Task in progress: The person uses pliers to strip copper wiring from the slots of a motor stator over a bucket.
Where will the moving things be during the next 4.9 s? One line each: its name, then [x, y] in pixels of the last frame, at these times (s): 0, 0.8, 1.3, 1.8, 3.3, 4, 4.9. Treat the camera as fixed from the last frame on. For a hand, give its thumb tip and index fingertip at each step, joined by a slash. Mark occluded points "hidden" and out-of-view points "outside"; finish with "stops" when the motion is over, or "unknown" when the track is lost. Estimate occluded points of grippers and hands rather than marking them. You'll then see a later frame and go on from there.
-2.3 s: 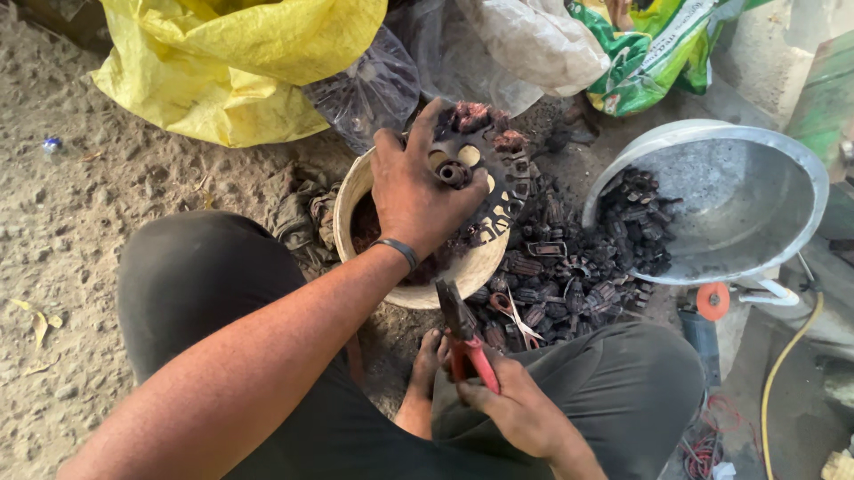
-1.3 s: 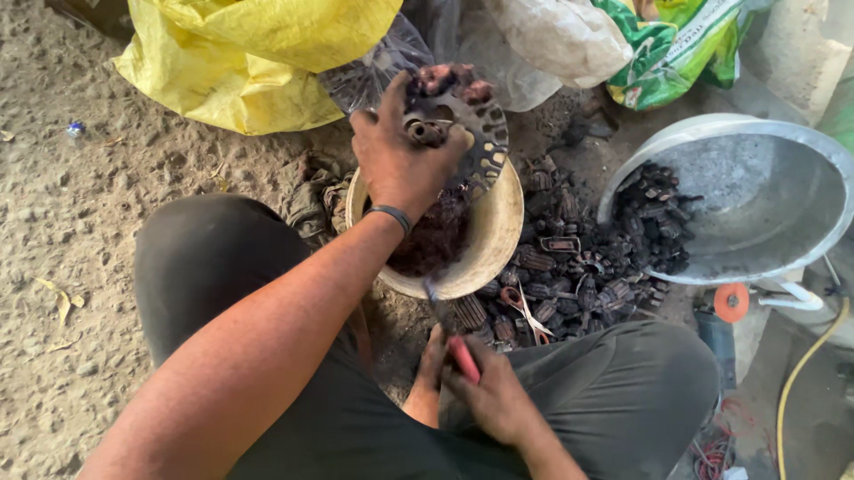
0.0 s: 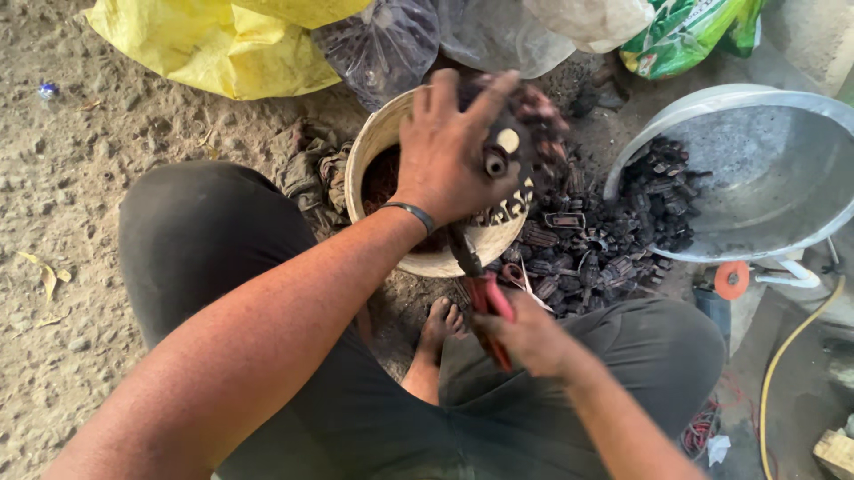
round slotted motor stator with copper windings: [496, 153] [461, 129] [455, 131] [449, 139] [463, 161] [469, 176] [437, 138]
red-handled pliers: [480, 287] [500, 276] [477, 286] [493, 265] [465, 282] [523, 253] [449, 260]
left hand: [497, 174]/[512, 71] [463, 113]/[418, 81] [435, 105]/[436, 113] [436, 115]/[460, 131] [450, 142]/[470, 145] [458, 147]/[481, 176] [410, 114]/[443, 128]
right hand: [475, 321]/[473, 316] [482, 304]/[474, 298] [485, 331]/[465, 307] [501, 317]/[492, 265] [451, 323]/[444, 315] [526, 289]/[536, 252] [429, 284]/[419, 264]

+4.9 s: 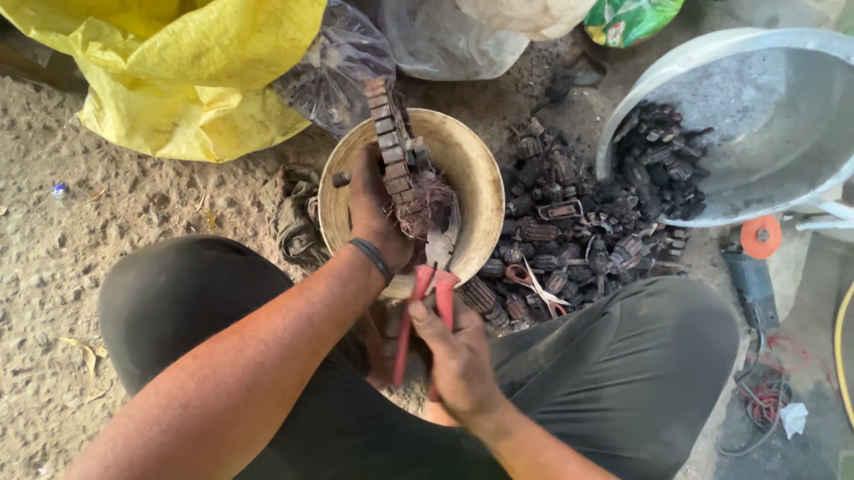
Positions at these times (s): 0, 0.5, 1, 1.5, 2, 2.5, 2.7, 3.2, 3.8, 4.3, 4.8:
round slotted motor stator with copper windings: [403, 160] [428, 167] [453, 154] [436, 151] [431, 150] [439, 156] [440, 157] [445, 143] [401, 132] [403, 128] [406, 134]
red-handled pliers: [434, 280] [476, 286] [493, 299] [483, 272] [497, 282] [501, 210] [496, 206] [500, 250] [501, 248] [507, 230] [481, 222]
left hand: [371, 144]/[406, 149] [401, 149]/[409, 127] [430, 142]/[407, 95] [445, 145]/[383, 86] [444, 155]/[391, 77] [453, 167]/[414, 97] [452, 177]/[419, 106] [450, 160]/[407, 84] [415, 134]/[343, 73] [411, 133]/[347, 70] [419, 148]/[356, 78]
right hand: [417, 308]/[407, 289] [464, 333]/[457, 323] [497, 342]/[488, 337] [480, 300]/[488, 273] [504, 317]/[497, 286] [542, 238]/[529, 210] [543, 225]/[529, 202] [505, 274]/[506, 280] [506, 280]/[503, 263] [535, 270]/[523, 236] [506, 249]/[503, 227]

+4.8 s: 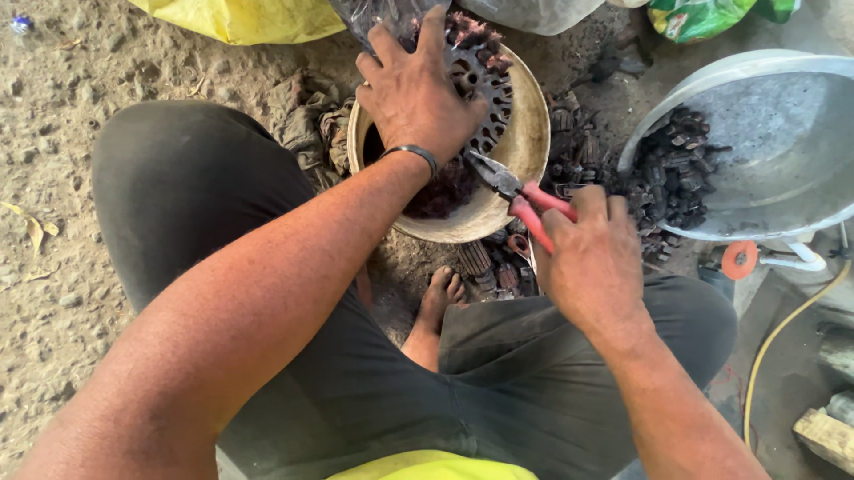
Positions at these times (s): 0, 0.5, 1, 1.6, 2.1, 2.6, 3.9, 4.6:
round slotted motor stator with copper windings: [466, 85] [458, 81] [472, 74] [474, 97] [480, 96] [480, 90] [453, 94] [469, 115]
red-handled pliers: [519, 197] [518, 223] [530, 219] [547, 211] [522, 223] [506, 223] [534, 228] [533, 223]
left hand: [473, 104]/[434, 5] [468, 90]/[418, 2] [480, 79]/[420, 8] [463, 72]/[486, 92] [461, 81]/[477, 65] [462, 79]/[467, 50] [428, 55]/[481, 88] [443, 72]/[494, 110]
right hand: [537, 231]/[541, 208] [524, 261]/[537, 247] [527, 263]/[537, 231] [531, 248]/[549, 219] [513, 260]/[526, 229] [501, 263]/[507, 261] [514, 271]/[504, 268] [507, 274]/[503, 277]

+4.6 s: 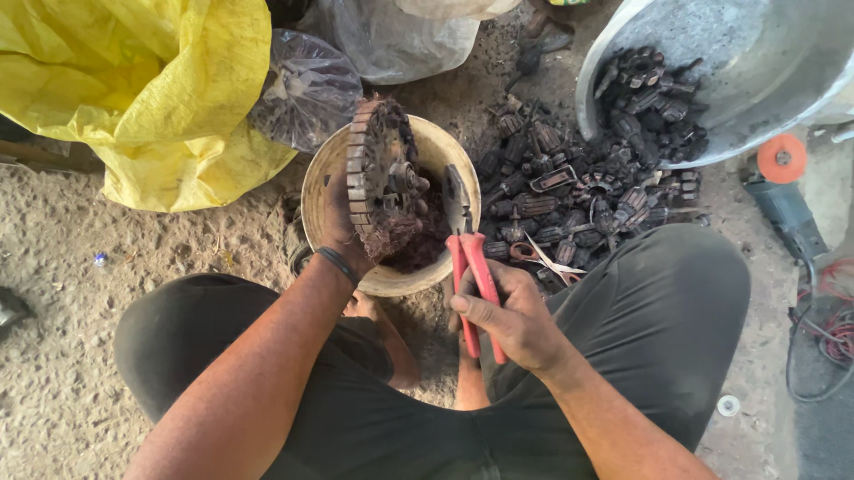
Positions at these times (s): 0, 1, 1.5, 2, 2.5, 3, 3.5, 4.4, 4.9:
round slotted motor stator with copper windings: [383, 176] [410, 183] [389, 160] [407, 173] [447, 171] [441, 122] [370, 136] [421, 144] [388, 126]
red-handled pliers: [464, 245] [468, 245] [477, 225] [458, 239] [499, 271] [521, 222] [450, 253] [494, 249] [490, 239]
left hand: [341, 158]/[404, 159] [389, 161]/[404, 137] [352, 163]/[408, 161] [377, 159]/[427, 167] [415, 140]/[443, 148] [413, 104]/[442, 106] [341, 123]/[337, 85] [352, 107]/[387, 118] [338, 109]/[323, 78]
right hand: [457, 303]/[462, 304] [464, 286]/[463, 253] [491, 276]/[482, 230] [470, 274]/[466, 232] [429, 281]/[420, 252] [464, 268]/[457, 280] [452, 300]/[439, 259] [485, 288]/[481, 254] [484, 281]/[485, 255]

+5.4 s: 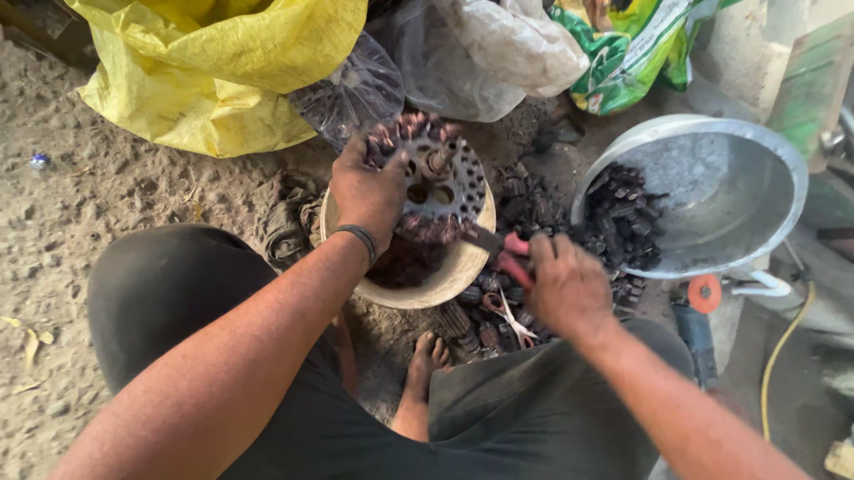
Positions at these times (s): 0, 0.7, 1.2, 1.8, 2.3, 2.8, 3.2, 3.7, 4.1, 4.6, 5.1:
round slotted motor stator with copper windings: [427, 177] [463, 185] [433, 204] [432, 191] [428, 181] [435, 188] [481, 187] [492, 159] [429, 180] [434, 188] [447, 204]
red-handled pliers: [502, 249] [546, 226] [519, 228] [476, 283] [494, 286] [480, 271] [495, 258] [472, 274] [449, 290] [476, 296] [499, 275]
left hand: [404, 153]/[378, 122] [434, 153]/[453, 174] [432, 161]/[451, 213] [418, 171]/[445, 195] [412, 162]/[424, 174] [420, 171]/[420, 169] [477, 178]/[453, 179] [485, 155]/[480, 177] [395, 161]/[430, 174] [421, 171]/[437, 170] [438, 186]/[443, 183]
right hand: [520, 269]/[537, 249] [565, 238]/[600, 218] [565, 235]/[577, 215] [470, 314]/[484, 268] [488, 310]/[505, 257] [497, 304]/[497, 257] [440, 277]/[431, 256] [364, 274]/[349, 263] [455, 318]/[432, 302] [465, 333]/[465, 324] [511, 311]/[516, 279]

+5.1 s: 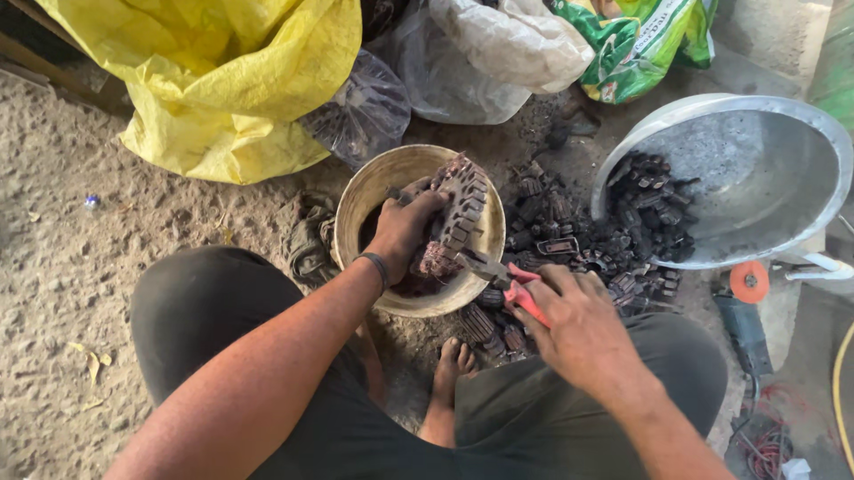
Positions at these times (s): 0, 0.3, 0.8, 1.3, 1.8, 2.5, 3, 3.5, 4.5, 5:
round slotted motor stator with copper windings: [451, 213] [463, 223] [433, 189] [430, 184] [409, 172] [408, 195] [420, 199] [424, 204] [436, 204] [485, 215]
red-handled pliers: [508, 281] [519, 282] [448, 310] [480, 320] [498, 357] [494, 297] [514, 289] [516, 286] [464, 310] [479, 346]
left hand: [440, 197]/[446, 193] [453, 201]/[452, 202] [413, 177]/[437, 182] [407, 167]/[405, 138] [387, 156]/[412, 162] [382, 174]/[430, 194] [397, 178]/[433, 199] [395, 187]/[435, 205] [415, 184]/[425, 172] [484, 209]/[471, 153]
right hand: [523, 317]/[526, 284] [542, 308]/[546, 282] [454, 340]/[425, 312] [468, 355]/[469, 345] [480, 382]/[482, 362] [520, 345]/[513, 306] [554, 336]/[538, 292] [553, 335]/[536, 294] [457, 346]/[466, 321] [465, 403]/[447, 362]

